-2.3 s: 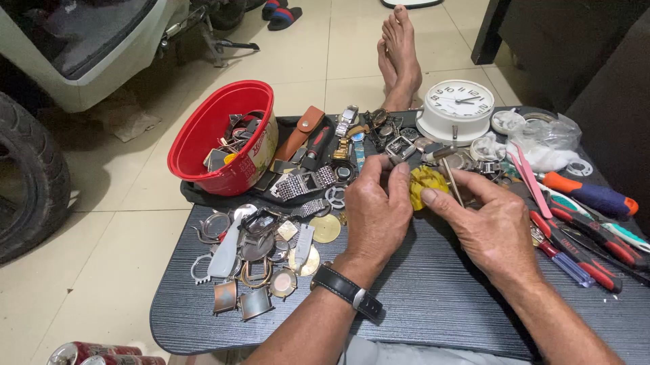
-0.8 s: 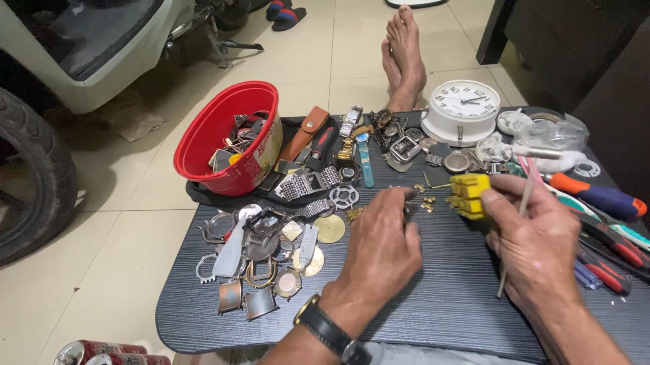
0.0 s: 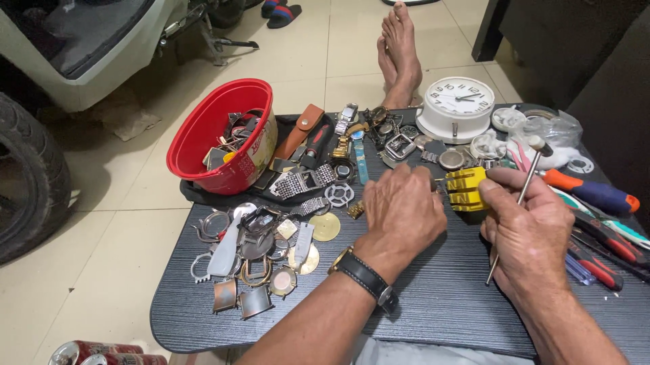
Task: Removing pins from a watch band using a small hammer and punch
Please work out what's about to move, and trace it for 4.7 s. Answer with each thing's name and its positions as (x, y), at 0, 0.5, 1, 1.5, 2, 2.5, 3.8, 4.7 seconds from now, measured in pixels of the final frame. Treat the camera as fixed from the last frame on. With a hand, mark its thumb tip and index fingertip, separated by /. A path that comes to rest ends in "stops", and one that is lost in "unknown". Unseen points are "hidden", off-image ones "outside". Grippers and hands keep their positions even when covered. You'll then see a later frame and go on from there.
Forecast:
yellow watch band holder block: (466, 190) (467, 189) (461, 190) (437, 213) (419, 197) (422, 194) (426, 203) (422, 199)
small metal hammer: (522, 197) (523, 198) (517, 196) (484, 211) (458, 182) (460, 171) (469, 200) (464, 194)
gold metal watch band: (356, 210) (384, 197) (417, 181) (404, 187) (404, 187) (404, 187) hidden hidden
left hand: (431, 196)/(422, 195) (431, 208)/(417, 204) (420, 187)/(407, 186) (383, 155)/(377, 156) (381, 159)/(375, 158) (399, 180)/(394, 176) (408, 191)/(408, 185) (402, 194)/(407, 183)
right hand: (486, 184)/(490, 172) (488, 184)/(490, 171) (480, 188)/(484, 171) (453, 224)/(450, 206) (415, 219)/(416, 197) (432, 208)/(432, 192) (441, 210)/(442, 187) (439, 200)/(434, 183)

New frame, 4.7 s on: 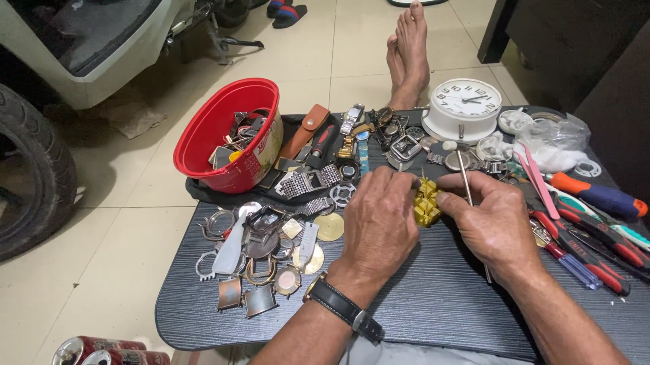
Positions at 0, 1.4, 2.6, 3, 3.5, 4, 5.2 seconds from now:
small metal hammer: (469, 198) (462, 198) (459, 196) (460, 197) (459, 197) (453, 175) (452, 169)
thin metal pin punch: hidden hidden (398, 172) (397, 173) (397, 174) (403, 170) (421, 177)
left hand: (407, 197)/(412, 186) (412, 199)/(411, 193) (406, 182)/(408, 172) (406, 182)/(409, 180) (406, 182)/(410, 184) (406, 181)/(409, 181) (417, 191)/(418, 190)
right hand: (444, 203)/(439, 185) (437, 203)/(444, 196) (436, 199)/(439, 200) (434, 199)/(441, 199) (435, 201)/(441, 198) (454, 184)/(439, 192) (471, 182)/(462, 178)

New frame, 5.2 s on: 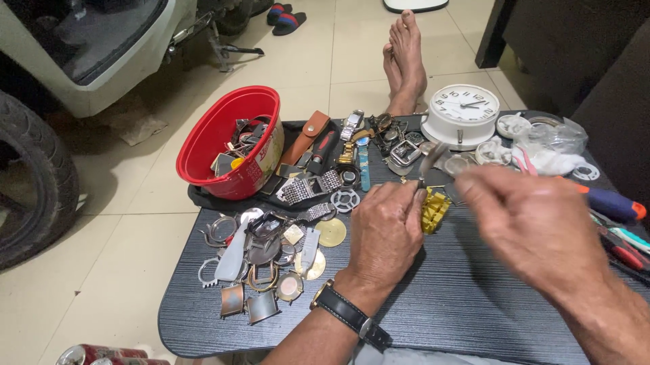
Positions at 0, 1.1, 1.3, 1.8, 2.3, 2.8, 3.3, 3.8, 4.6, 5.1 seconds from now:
small metal hammer: (452, 175) (455, 189) (454, 189) (454, 194) (453, 193) (453, 193) (457, 168) (445, 184) (462, 167) (460, 191)
thin metal pin punch: (421, 184) (407, 182) (400, 180) (402, 181) (400, 181) (407, 181) (423, 183) (425, 184) (428, 187) (411, 182)
left hand: (418, 197)/(419, 196) (410, 195)/(411, 194) (409, 191)/(405, 187) (408, 192)/(409, 195) (406, 191)/(407, 190) (409, 192)/(408, 193) (420, 194)/(420, 196) (414, 197)/(419, 197) (423, 198)/(426, 194) (415, 196)/(416, 195)
right hand: (471, 189)/(462, 184) (460, 203)/(452, 204) (457, 206)/(449, 205) (451, 211)/(453, 205) (451, 212)/(453, 202) (451, 209)/(453, 203) (472, 191)/(470, 173) (476, 209)/(465, 196) (485, 193)/(476, 175) (451, 208)/(457, 204)

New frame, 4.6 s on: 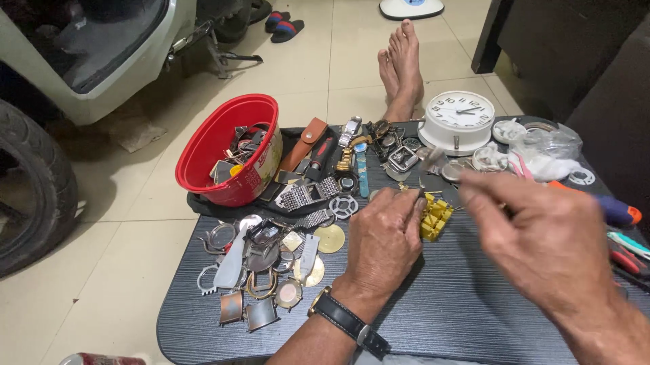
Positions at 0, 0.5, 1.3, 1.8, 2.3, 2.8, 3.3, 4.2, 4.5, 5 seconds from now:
yellow watch band holder block: (436, 217) (427, 216) (423, 215) (421, 214) (419, 213) (419, 214) (418, 216) (417, 214) (422, 215) (422, 218)
small metal hammer: (453, 173) (454, 196) (451, 199) (445, 198) (445, 198) (444, 198) (442, 198) (438, 194) (444, 196) (449, 195)
thin metal pin punch: (421, 193) (405, 189) (394, 191) (396, 192) (392, 192) hidden hidden hidden hidden hidden
left hand: (417, 204)/(419, 200) (409, 202)/(410, 201) (400, 201)/(399, 196) (398, 203)/(398, 200) (398, 202)/(397, 185) (401, 211)/(400, 212) (399, 212)/(392, 212) (401, 200)/(397, 197) (412, 209)/(401, 207) (408, 193)/(399, 193)
right hand: (476, 198)/(467, 181) (445, 213)/(451, 209) (442, 215)/(444, 216) (418, 208)/(441, 228) (427, 207)/(439, 221) (429, 209)/(438, 220) (428, 211)/(437, 221) (428, 208)/(439, 224) (430, 208)/(442, 227) (434, 206)/(438, 213)

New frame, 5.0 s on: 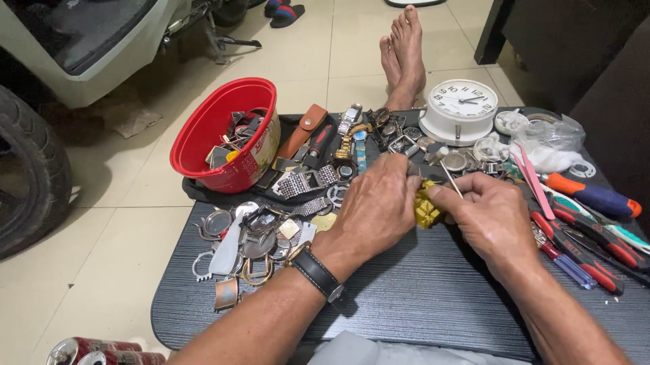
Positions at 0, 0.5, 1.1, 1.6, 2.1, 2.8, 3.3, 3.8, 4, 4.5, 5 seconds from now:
small metal hammer: (453, 184) (456, 176) (458, 176) (474, 192) (473, 188) (467, 185) (467, 188) (471, 188) (471, 187) (472, 198) (468, 195)
gold metal watch band: hidden (426, 193) (426, 191) hidden hidden hidden hidden hidden hidden hidden (413, 182)
left hand: (412, 180)/(402, 181) (414, 185)/(417, 191) (429, 198)/(427, 196) (418, 195)/(414, 195) (413, 195)/(412, 198) (412, 198)/(412, 195) (413, 196)/(414, 191) (418, 200)/(414, 201) (417, 199)/(415, 201) (413, 201)/(417, 201) (396, 185)/(407, 172)
right hand: (437, 195)/(441, 202) (444, 189)/(435, 183) (444, 192)/(439, 185) (454, 180)/(452, 178) (453, 180)/(451, 179) (448, 186)/(445, 189) (438, 192)/(438, 186) (447, 192)/(446, 189) (448, 190)/(447, 187) (431, 203)/(451, 176) (440, 195)/(442, 184)

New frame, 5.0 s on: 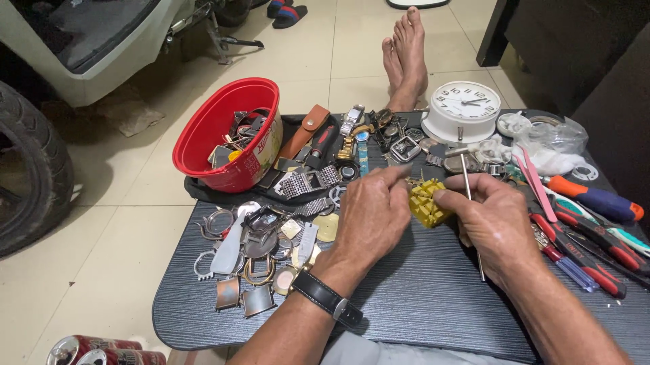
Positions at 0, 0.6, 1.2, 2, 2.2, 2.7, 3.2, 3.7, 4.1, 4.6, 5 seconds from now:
small metal hammer: (469, 197) (466, 196) (467, 196) (453, 164) (452, 162) (454, 171) (466, 148) (464, 181) (455, 182) stops
thin metal pin punch: hidden (403, 165) (405, 174) (423, 173) (423, 173) (427, 173) (428, 173) (421, 177) (403, 174) (392, 172) (392, 173)
gold metal watch band: (414, 184) hidden hidden (353, 213) (353, 213) (353, 213) (353, 213) (353, 213) hidden hidden hidden
left hand: (397, 186)/(408, 173) (411, 178)/(411, 174) (413, 186)/(413, 178) (422, 187)/(422, 179) (424, 188)/(422, 184) (423, 189)/(425, 184) (424, 190)/(427, 180) (420, 188)/(422, 186) (411, 186)/(412, 181) (401, 181)/(401, 181) (398, 181)/(401, 183)
right hand: (441, 196)/(444, 186) (438, 200)/(442, 186) (436, 199)/(443, 185) (465, 182)/(455, 173) (469, 180)/(457, 176) (476, 182)/(472, 167) (483, 171)/(480, 151) (454, 200)/(459, 193) (453, 199)/(452, 202) (452, 202)/(451, 196) (452, 202)/(450, 195)

